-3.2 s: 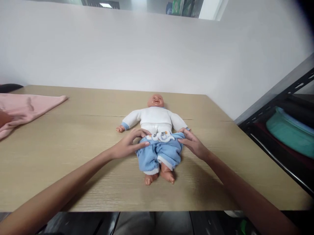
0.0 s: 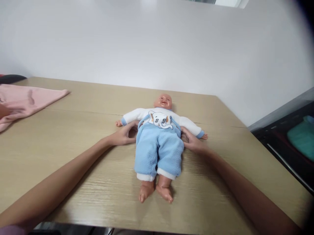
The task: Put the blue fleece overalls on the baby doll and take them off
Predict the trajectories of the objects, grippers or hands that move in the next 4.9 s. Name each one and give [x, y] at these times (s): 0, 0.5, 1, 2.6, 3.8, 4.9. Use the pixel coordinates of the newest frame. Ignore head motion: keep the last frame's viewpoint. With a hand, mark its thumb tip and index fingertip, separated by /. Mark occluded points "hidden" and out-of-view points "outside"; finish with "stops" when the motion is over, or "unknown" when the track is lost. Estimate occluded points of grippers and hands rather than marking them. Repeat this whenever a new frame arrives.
baby doll in white top: [160, 134] [163, 131] [159, 138] [159, 138] [158, 141] [156, 138]
blue fleece overalls: [159, 142] [163, 141] [159, 148] [160, 148] [160, 153] [155, 150]

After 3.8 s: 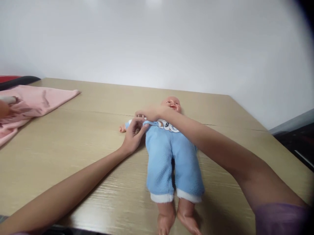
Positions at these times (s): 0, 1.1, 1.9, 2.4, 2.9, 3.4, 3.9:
baby doll in white top: [171, 144] [168, 140] [169, 140] [166, 139] [167, 139] [170, 138] [171, 139]
blue fleece overalls: [172, 155] [167, 152] [167, 152] [166, 152] [167, 151] [166, 150] [168, 152]
left hand: [148, 124]/[146, 123] [143, 115]/[139, 118] unknown
right hand: [145, 119]/[140, 121] [155, 120]/[158, 122] [164, 115]/[170, 114] [173, 118]/[176, 116] [204, 141]/[205, 130] [213, 128]/[215, 120] [191, 126]/[189, 122]

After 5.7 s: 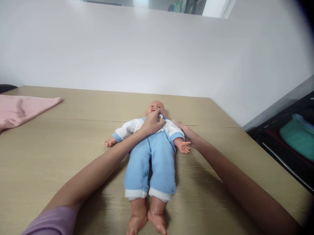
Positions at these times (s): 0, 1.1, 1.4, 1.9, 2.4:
left hand: [162, 120]/[165, 117] [174, 122]/[174, 120] [179, 135]/[173, 135] [177, 130]/[176, 125] [179, 136]/[181, 123]

